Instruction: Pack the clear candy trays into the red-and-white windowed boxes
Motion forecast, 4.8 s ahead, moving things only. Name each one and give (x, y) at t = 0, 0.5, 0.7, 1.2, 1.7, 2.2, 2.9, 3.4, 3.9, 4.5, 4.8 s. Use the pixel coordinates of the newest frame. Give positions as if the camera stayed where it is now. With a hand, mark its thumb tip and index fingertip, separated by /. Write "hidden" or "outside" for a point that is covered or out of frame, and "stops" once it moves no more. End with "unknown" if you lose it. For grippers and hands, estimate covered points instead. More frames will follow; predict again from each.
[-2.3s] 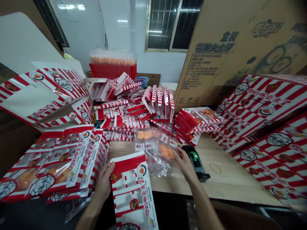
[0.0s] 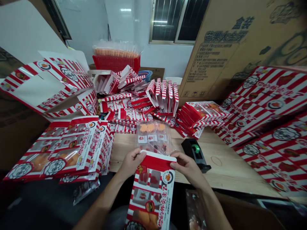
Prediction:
red-and-white windowed box: (151, 194) (152, 183) (82, 158) (56, 147) (53, 147) stops
red-and-white windowed box: (151, 93) (151, 93) (151, 93) (151, 93) (152, 92) (136, 126) (139, 152) (142, 173) (139, 170) (148, 183) (150, 186)
clear candy tray: (153, 137) (153, 137) (153, 137) (153, 137) (162, 136) (191, 133) (170, 142) (168, 137) (189, 116) (193, 114) (172, 129)
left hand: (146, 152)/(140, 160) (136, 187)/(139, 165) (70, 153)/(71, 145) (81, 134)/(77, 129) (153, 95)/(150, 94) (115, 108)/(116, 106) unknown
right hand: (169, 165)/(170, 163) (184, 146)/(178, 145) (166, 136)/(166, 134) (167, 139)/(167, 140) (169, 141)/(169, 146) (200, 149)/(199, 144) (183, 155)/(191, 151) (179, 145)/(178, 149) (190, 134)/(193, 133) (204, 128)/(200, 130) (185, 132)/(182, 131)

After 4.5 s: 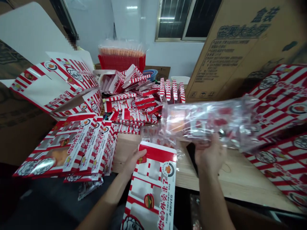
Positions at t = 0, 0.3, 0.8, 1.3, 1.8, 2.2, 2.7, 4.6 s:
red-and-white windowed box: (151, 188) (153, 195) (156, 208) (152, 208) (132, 191) (123, 156) (130, 155) (130, 155)
clear candy tray: (206, 123) (179, 135) (171, 138) (151, 192) hidden hidden hidden hidden
red-and-white windowed box: hidden hidden (137, 116) (137, 116) (137, 116) (137, 116) hidden (158, 197)
clear candy tray: hidden hidden hidden (164, 138) (164, 138) (160, 136) (169, 136) (178, 140)
left hand: (147, 150)/(148, 145) (143, 147)/(145, 146) (147, 150)/(147, 155) (145, 150)/(138, 156) (118, 143)/(115, 142) (136, 139)/(136, 134) unknown
right hand: (213, 133)/(209, 136) (191, 137)/(188, 135) (188, 125)/(195, 114) (171, 164)/(165, 164) (142, 161)/(149, 141) (164, 135)/(164, 130) (180, 144)/(176, 140) (194, 127)/(196, 118)

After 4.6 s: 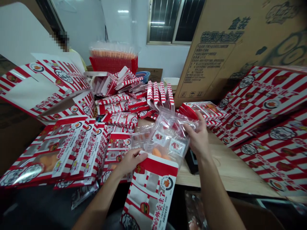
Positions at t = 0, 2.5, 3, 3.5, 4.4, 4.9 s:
red-and-white windowed box: (151, 194) (122, 149) stops
red-and-white windowed box: (120, 119) (119, 118) (120, 137) (150, 173) (152, 192) (153, 197)
clear candy tray: hidden (175, 132) (158, 148) (169, 149) (172, 138) (167, 142)
left hand: (146, 155)/(139, 159) (107, 109)/(100, 108) (111, 118)/(105, 107) (138, 148)/(134, 133) (144, 158)/(137, 158) (151, 161)/(142, 166)
right hand: (183, 124)/(185, 116) (177, 137)/(176, 134) (155, 152)/(159, 142) (170, 139)/(173, 140) (179, 144)/(176, 141) (182, 132)/(186, 123)

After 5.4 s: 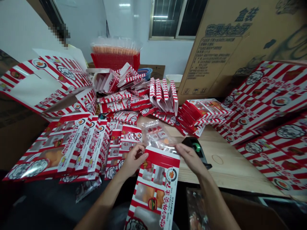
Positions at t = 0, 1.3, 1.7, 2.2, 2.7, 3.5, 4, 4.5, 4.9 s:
red-and-white windowed box: (153, 190) (128, 149) (122, 149) (116, 150) stops
red-and-white windowed box: (174, 96) (174, 96) (174, 96) (173, 96) (201, 115) (124, 174) (133, 179) (137, 184) (147, 188)
clear candy tray: (158, 135) (158, 135) (158, 135) (158, 135) (158, 135) (158, 139) (169, 135) (165, 145) (175, 148)
left hand: (147, 153)/(143, 154) (127, 146)/(121, 140) (120, 151)/(121, 141) (126, 151)/(126, 144) (138, 145)/(144, 138) (102, 138)/(106, 136) (119, 137)/(120, 135) (126, 139)/(127, 138) (140, 144)/(140, 148)
right hand: (176, 145)/(171, 148) (138, 142)/(138, 140) (131, 146)/(133, 140) (173, 109)/(175, 107) (225, 107)/(225, 112) (166, 139)/(168, 136) (177, 140)/(177, 136) (167, 146)/(168, 140) (182, 142)/(185, 145)

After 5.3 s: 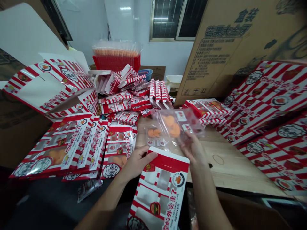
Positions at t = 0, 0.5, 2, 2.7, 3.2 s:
red-and-white windowed box: (159, 192) (157, 194) (146, 172) (129, 148) (121, 146)
clear candy tray: (178, 125) (178, 137) (147, 171) hidden hidden
left hand: (155, 153)/(153, 157) (149, 152)/(146, 158) (126, 137)/(126, 136) (126, 138)/(122, 131) (126, 144)/(125, 138)
right hand: (185, 131)/(184, 130) (185, 145)/(179, 139) (155, 167)/(153, 154) (136, 144)/(137, 137) (141, 131)/(142, 127)

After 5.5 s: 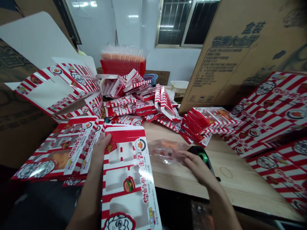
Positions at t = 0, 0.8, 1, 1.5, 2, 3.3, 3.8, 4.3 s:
red-and-white windowed box: (129, 182) (141, 184) (155, 195) (155, 201) (156, 201) (155, 209) (179, 161) (169, 165)
clear candy tray: (168, 151) (200, 132) (185, 130) (179, 141) (175, 140) (157, 207) (166, 175) (173, 149)
left hand: (112, 133)/(114, 132) (126, 138)/(126, 140) (149, 153)/(148, 159) (147, 157)/(146, 161) (153, 161)/(153, 159) (158, 154)/(154, 162) (189, 197)/(186, 160) (160, 156)/(153, 144)
right hand: (180, 157)/(174, 153) (187, 141)/(184, 144) (180, 136)/(176, 135) (180, 158)/(176, 153) (187, 129)/(189, 119) (183, 172)/(182, 183) (190, 161)/(194, 176) (192, 157)/(195, 148)

